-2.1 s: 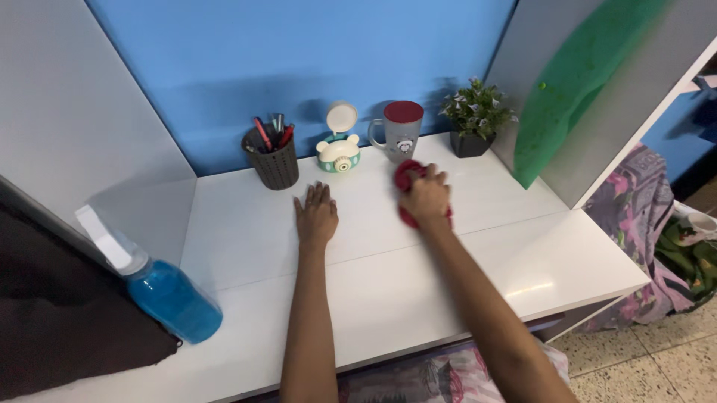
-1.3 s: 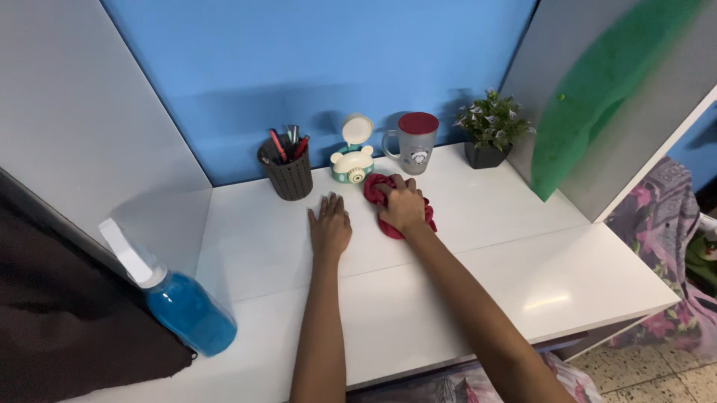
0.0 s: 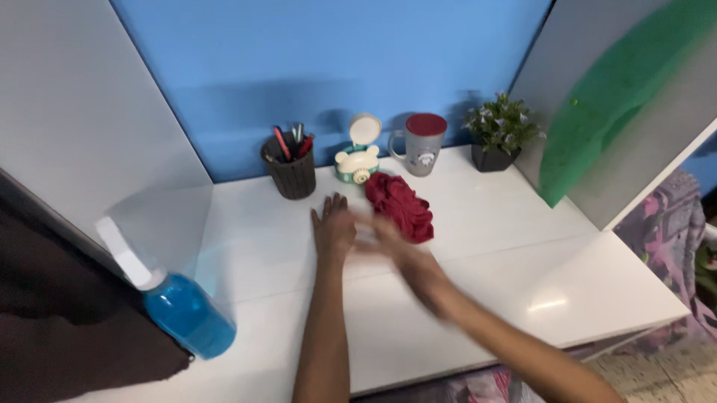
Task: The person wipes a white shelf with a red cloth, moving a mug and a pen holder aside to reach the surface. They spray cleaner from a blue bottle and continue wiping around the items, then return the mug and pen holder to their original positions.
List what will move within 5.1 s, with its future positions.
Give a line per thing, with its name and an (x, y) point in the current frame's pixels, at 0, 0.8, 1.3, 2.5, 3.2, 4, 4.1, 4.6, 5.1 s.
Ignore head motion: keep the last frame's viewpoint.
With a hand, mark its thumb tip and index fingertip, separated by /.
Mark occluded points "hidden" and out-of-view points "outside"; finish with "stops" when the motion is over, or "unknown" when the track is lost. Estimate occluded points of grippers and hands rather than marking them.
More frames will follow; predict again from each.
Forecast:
red cloth: (400, 206) (393, 211) (397, 230) (405, 312) (405, 245) (406, 210) (401, 224) (393, 275) (396, 221)
right hand: (359, 240)/(360, 203) (363, 216)/(365, 199) (382, 241)/(385, 213) (391, 316)/(388, 282) (392, 256)/(395, 228) (390, 217)/(394, 193) (385, 234)/(388, 210) (384, 281)/(381, 255) (380, 227)/(384, 202)

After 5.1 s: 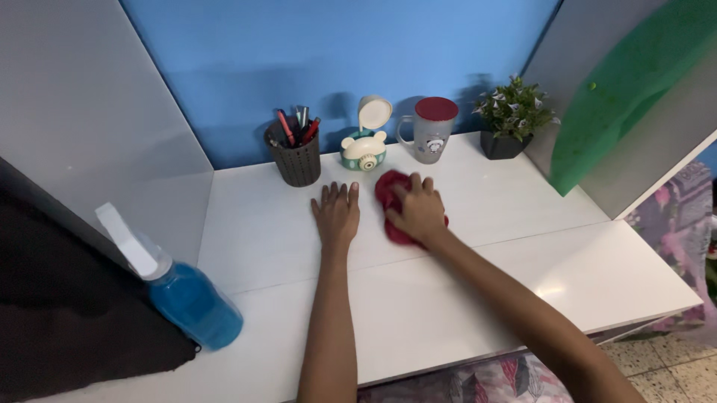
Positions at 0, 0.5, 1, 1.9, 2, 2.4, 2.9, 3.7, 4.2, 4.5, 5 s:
red cloth: (406, 208) (400, 232) (422, 200) (377, 222) (365, 219) (342, 217) (317, 221) (244, 233) (379, 200) (249, 228) (378, 202)
left hand: (354, 188)/(345, 188) (357, 189)/(350, 187) (356, 187)/(349, 187) (360, 185)/(348, 184) (388, 199)/(362, 181) (362, 213)/(352, 193) (338, 205)/(326, 199) (269, 212)/(254, 208) (395, 195)/(385, 184) (278, 212)/(263, 203) (396, 193)/(386, 187)
right hand: (389, 215)/(393, 188) (390, 237)/(389, 213) (409, 201)/(416, 181) (372, 193)/(374, 176) (392, 190)/(390, 176) (405, 192)/(406, 171) (405, 190)/(403, 172) (408, 186)/(404, 168) stops

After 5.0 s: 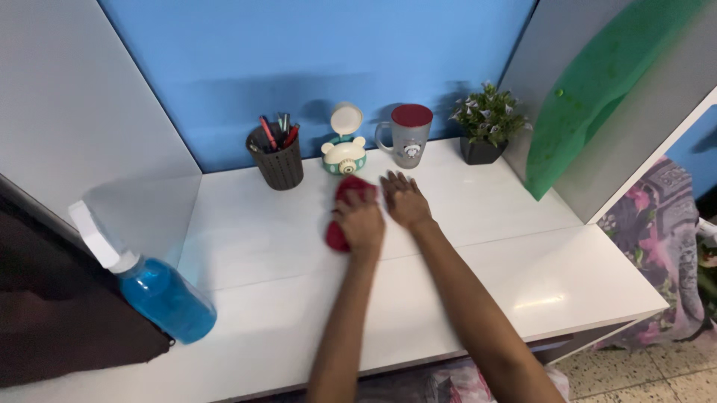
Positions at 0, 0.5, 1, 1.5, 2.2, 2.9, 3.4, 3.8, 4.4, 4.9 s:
red cloth: (351, 212) (224, 239) (360, 215) (209, 241) (312, 214) (335, 243) (324, 220) (341, 266) (310, 270) (318, 264)
left hand: (367, 202)/(359, 197) (249, 223)/(236, 215) (375, 208)/(369, 200) (233, 224)/(217, 217) (332, 205)/(324, 196) (366, 249)/(354, 224) (355, 221)/(347, 204) (373, 275)/(369, 255) (350, 274)/(347, 259) (356, 275)/(356, 261)

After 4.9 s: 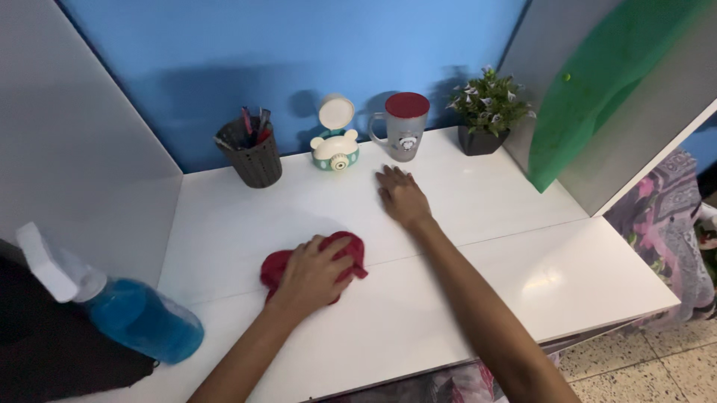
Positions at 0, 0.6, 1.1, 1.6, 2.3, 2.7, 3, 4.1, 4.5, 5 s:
red cloth: (313, 268) (295, 273) (325, 344) (335, 221) (336, 220) (490, 193) (372, 203) (322, 226) (310, 241) (310, 241)
left hand: (353, 278)/(353, 263) (335, 279)/(331, 264) (361, 338)/(357, 321) (365, 203)/(346, 192) (301, 208)/(287, 192) (305, 210)/(291, 193) (301, 211)/(288, 194) (293, 201)/(285, 189) (300, 202)/(289, 195) (297, 202)/(289, 196)
right hand: (381, 191)/(377, 174) (383, 192)/(378, 173) (382, 195)/(378, 177) (379, 189)/(376, 181) (330, 232)/(330, 203) (468, 190)/(483, 172) (356, 199)/(372, 187) (300, 230)/(306, 204) (318, 354)/(303, 281) (312, 351)/(289, 308)

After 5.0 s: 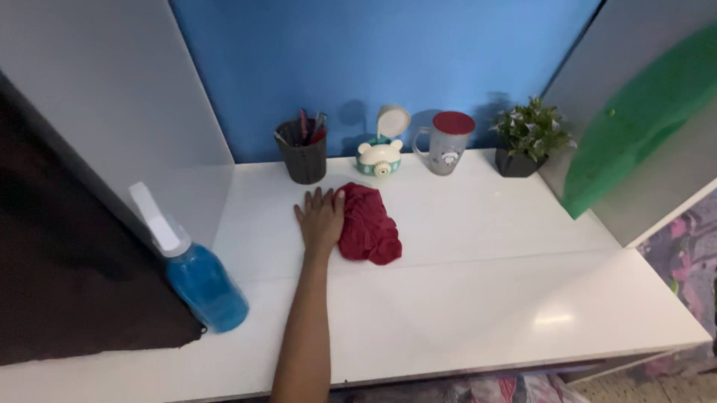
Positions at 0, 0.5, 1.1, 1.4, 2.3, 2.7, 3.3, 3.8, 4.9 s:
red cloth: (367, 225) (364, 218) (532, 217) (383, 214) (375, 218) (377, 224) (374, 222) (379, 230) (380, 235)
left hand: (340, 196)/(330, 191) (328, 201)/(318, 183) (337, 199)/(325, 194) (334, 195)/(326, 191) (388, 207)/(371, 186) (389, 212)/(374, 192) (387, 212)/(373, 191) (390, 214)/(373, 190) (368, 193)/(367, 187)
right hand: (361, 328)/(344, 286) (326, 204)/(328, 191) (509, 200)/(522, 187) (363, 206)/(370, 197) (380, 155)/(389, 134) (375, 159)/(379, 139) (380, 154)/(382, 133) (336, 165)/(333, 146) (341, 180)/(338, 166)

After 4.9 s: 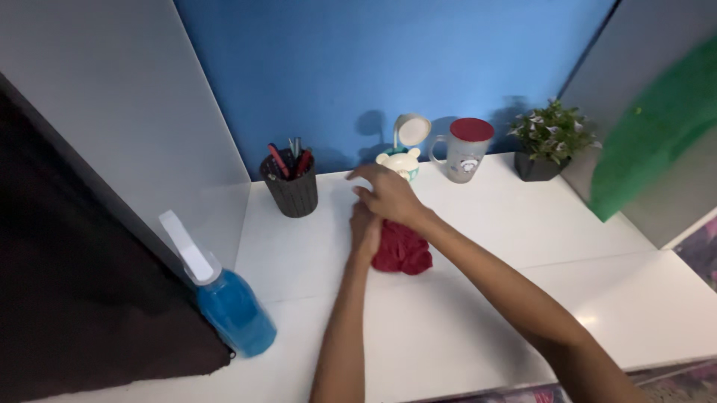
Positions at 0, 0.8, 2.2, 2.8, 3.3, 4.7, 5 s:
red cloth: (400, 244) (345, 182) (278, 204) (412, 315) (381, 215) (508, 207) (482, 210)
dark pen holder with pens: (292, 185) (292, 185) (260, 129) (302, 159) (325, 167) (313, 167) (313, 167)
left hand: (384, 202)/(383, 196) (311, 213)/(281, 214) (297, 140)/(243, 128) (331, 154)/(291, 145) (336, 181)/(291, 178) (345, 207)/(345, 207) (346, 205)/(345, 203)
right hand: (357, 192)/(353, 177) (331, 189)/(330, 175) (275, 215)/(267, 200) (432, 341)/(398, 332) (369, 229)/(363, 206) (492, 215)/(496, 193) (461, 211)/(468, 194)

